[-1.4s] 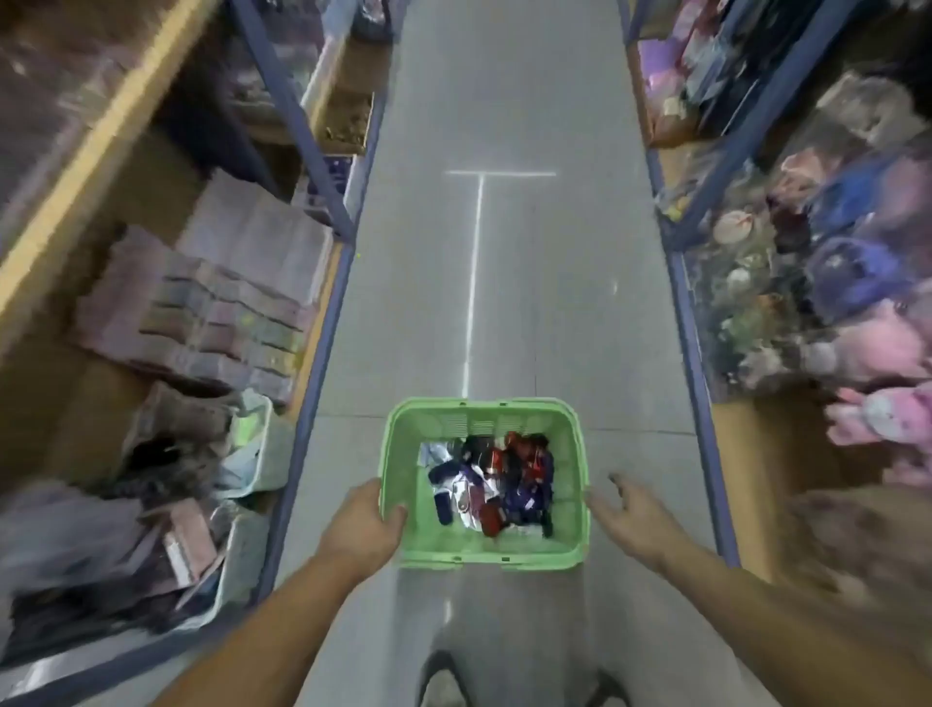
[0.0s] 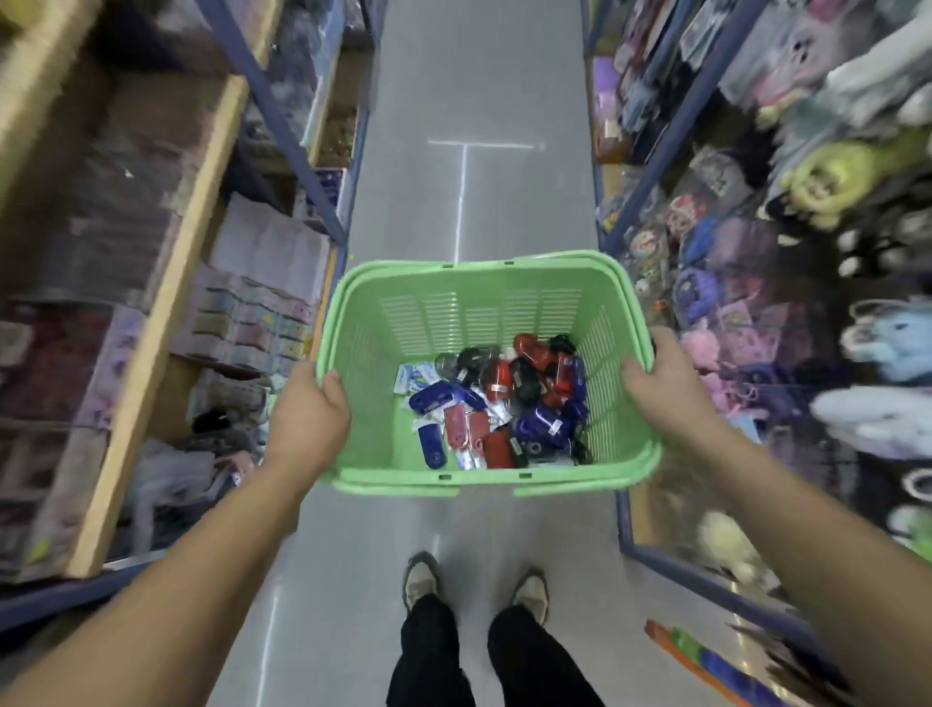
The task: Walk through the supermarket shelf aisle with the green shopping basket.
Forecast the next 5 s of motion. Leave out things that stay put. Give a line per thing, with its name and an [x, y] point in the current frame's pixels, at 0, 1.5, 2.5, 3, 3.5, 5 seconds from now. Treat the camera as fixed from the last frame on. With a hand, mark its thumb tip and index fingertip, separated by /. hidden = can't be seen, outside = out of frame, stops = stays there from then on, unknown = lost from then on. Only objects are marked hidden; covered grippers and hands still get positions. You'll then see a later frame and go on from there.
green shopping basket: [486, 376] outside outside outside outside outside
left hand: [329, 373]/[324, 385] outside outside outside outside outside
right hand: [628, 354]/[630, 342] outside outside outside outside outside

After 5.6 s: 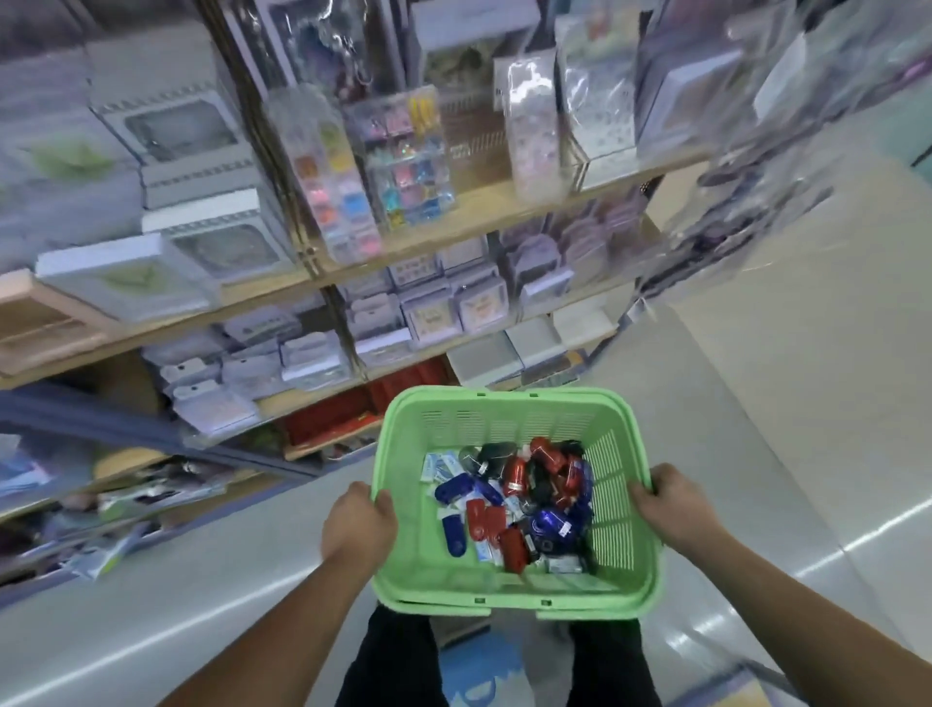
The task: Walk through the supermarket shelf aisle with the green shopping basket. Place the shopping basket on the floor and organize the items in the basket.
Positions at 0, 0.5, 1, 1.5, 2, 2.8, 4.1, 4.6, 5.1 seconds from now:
green shopping basket: [515, 503] [537, 475] [522, 470] [515, 477] [518, 486] [518, 476] stops
left hand: [380, 488]/[369, 504] [456, 487]/[446, 501] [467, 479]/[467, 500] [458, 459]/[449, 459] [478, 467]/[483, 456] [469, 450]/[470, 428] [511, 478]/[496, 451] [512, 490]/[498, 461] [506, 479]/[504, 467]
right hand: [632, 482]/[647, 497] [598, 444]/[607, 453] [571, 430]/[580, 437] [559, 433]/[578, 423] [517, 471]/[522, 469] [479, 490]/[478, 479] [530, 452]/[541, 441] [520, 475]/[536, 461] [523, 473]/[526, 474]

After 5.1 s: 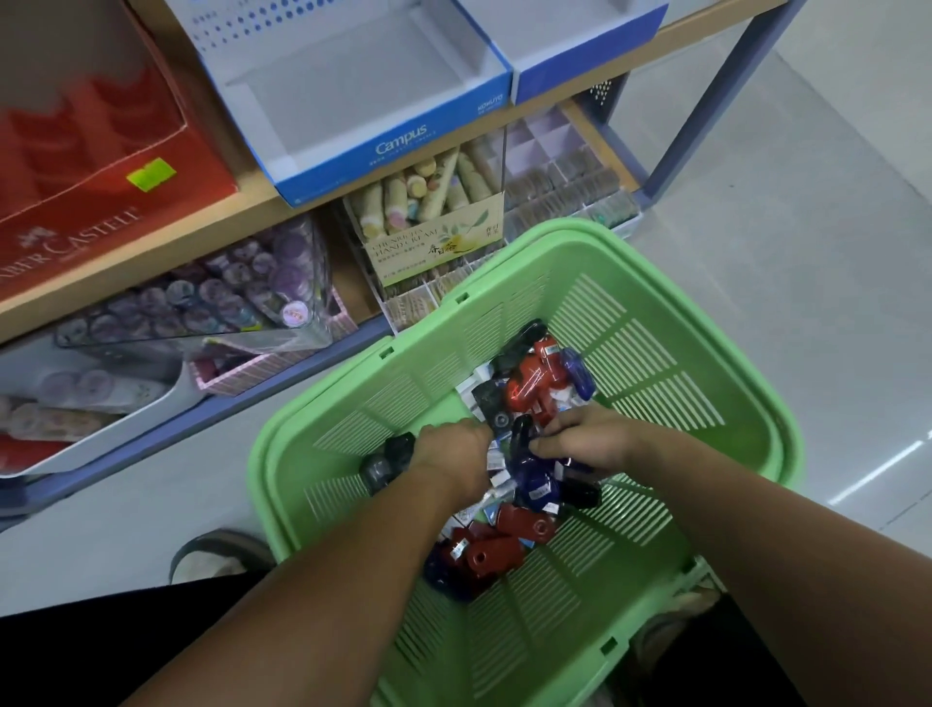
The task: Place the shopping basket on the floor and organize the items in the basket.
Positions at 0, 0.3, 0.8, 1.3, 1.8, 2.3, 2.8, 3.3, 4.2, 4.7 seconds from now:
left hand: [489, 468]/[483, 438] [501, 446]/[486, 429] [500, 441]/[517, 420] [446, 478]/[452, 412] [414, 469]/[442, 455] [328, 495]/[372, 487] [365, 484]/[387, 457] [397, 482]/[400, 472] [436, 508]/[426, 445] [414, 538]/[424, 485]
right hand: [531, 453]/[539, 452] [523, 470]/[509, 468] [558, 420]/[554, 423] [494, 489]/[491, 488] [459, 465]/[462, 444] [392, 535]/[386, 465] [445, 429]/[454, 415] [476, 465]/[476, 444] [464, 488]/[459, 437] [466, 497]/[462, 457]

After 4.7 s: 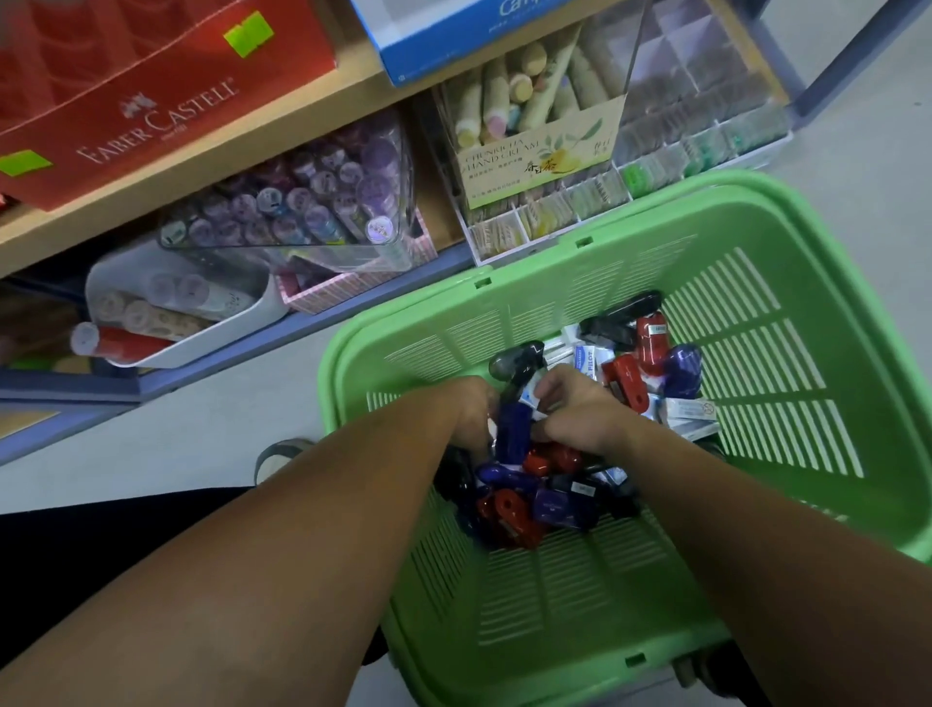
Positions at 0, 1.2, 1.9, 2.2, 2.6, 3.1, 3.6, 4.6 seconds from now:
left hand: [480, 472]/[492, 423] [530, 446]/[493, 381] [510, 431]/[473, 416] [491, 442]/[460, 424] [514, 435]/[497, 419] [609, 428]/[557, 392] [506, 431]/[521, 419] [516, 475]/[498, 417]
right hand: [537, 440]/[536, 399] [527, 462]/[522, 436] [521, 427]/[504, 421] [541, 427]/[521, 399] [533, 439]/[524, 408] [687, 434]/[674, 400] [593, 401]/[598, 396] [516, 459]/[516, 406]

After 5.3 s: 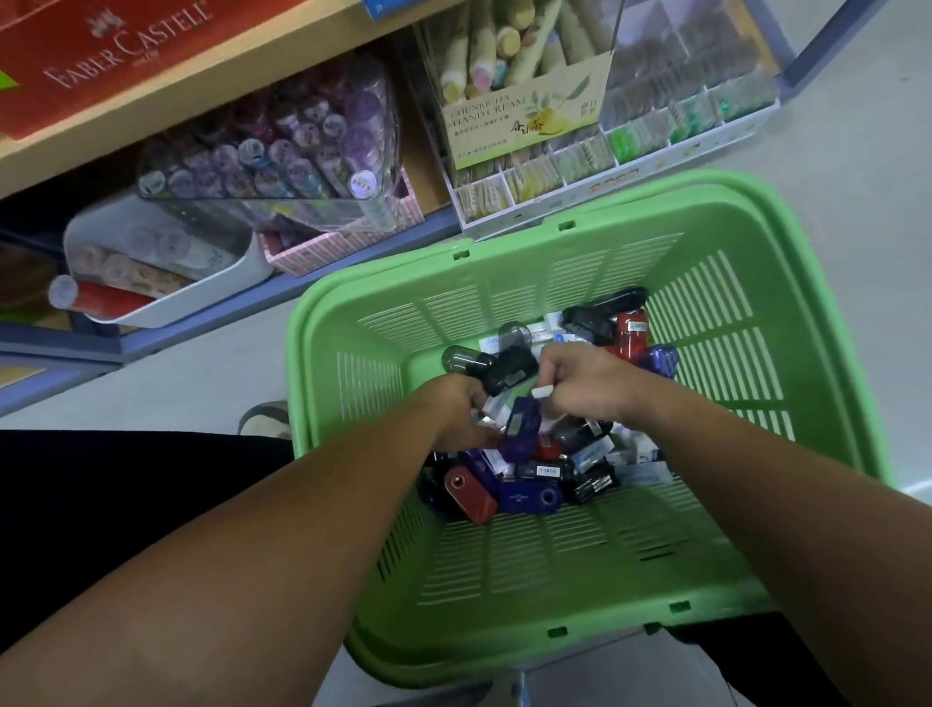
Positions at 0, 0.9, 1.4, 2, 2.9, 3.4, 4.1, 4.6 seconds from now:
left hand: [502, 437]/[485, 412] [517, 430]/[509, 407] [595, 379]/[590, 371] [417, 397]/[449, 370] [458, 436]/[455, 418] [456, 447]/[462, 423] [473, 448]/[482, 449] [560, 405]/[549, 385]
right hand: [551, 415]/[549, 397] [628, 366]/[620, 371] [629, 334]/[621, 332] [475, 501]/[452, 412] [523, 437]/[511, 418] [510, 445]/[498, 434] [546, 405]/[534, 404] [612, 347]/[611, 328]

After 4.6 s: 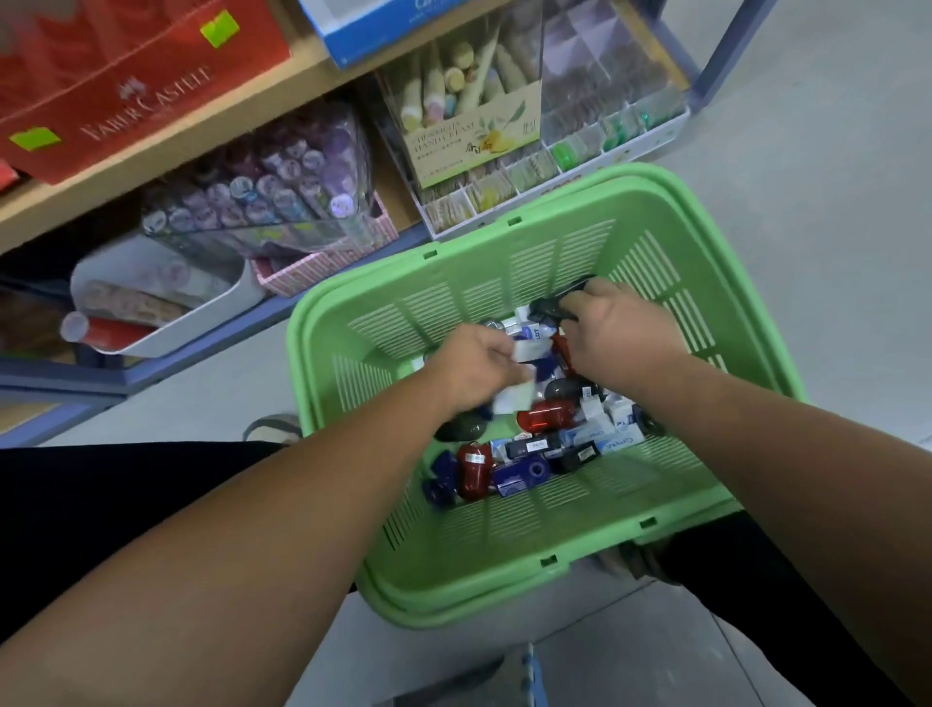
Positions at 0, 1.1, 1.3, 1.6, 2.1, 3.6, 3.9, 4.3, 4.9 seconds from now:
left hand: [532, 379]/[521, 365] [524, 446]/[508, 442] [503, 443]/[493, 428] [554, 376]/[537, 386] [458, 498]/[478, 435] [420, 396]/[429, 360] [431, 391]/[437, 380] [420, 382]/[419, 375] [517, 374]/[519, 363]
right hand: [570, 323]/[569, 309] [566, 398]/[546, 391] [555, 383]/[540, 385] [549, 320]/[553, 315] [511, 452]/[497, 422] [490, 368]/[490, 330] [483, 370]/[487, 345] [479, 369]/[473, 370] [559, 313]/[552, 311]

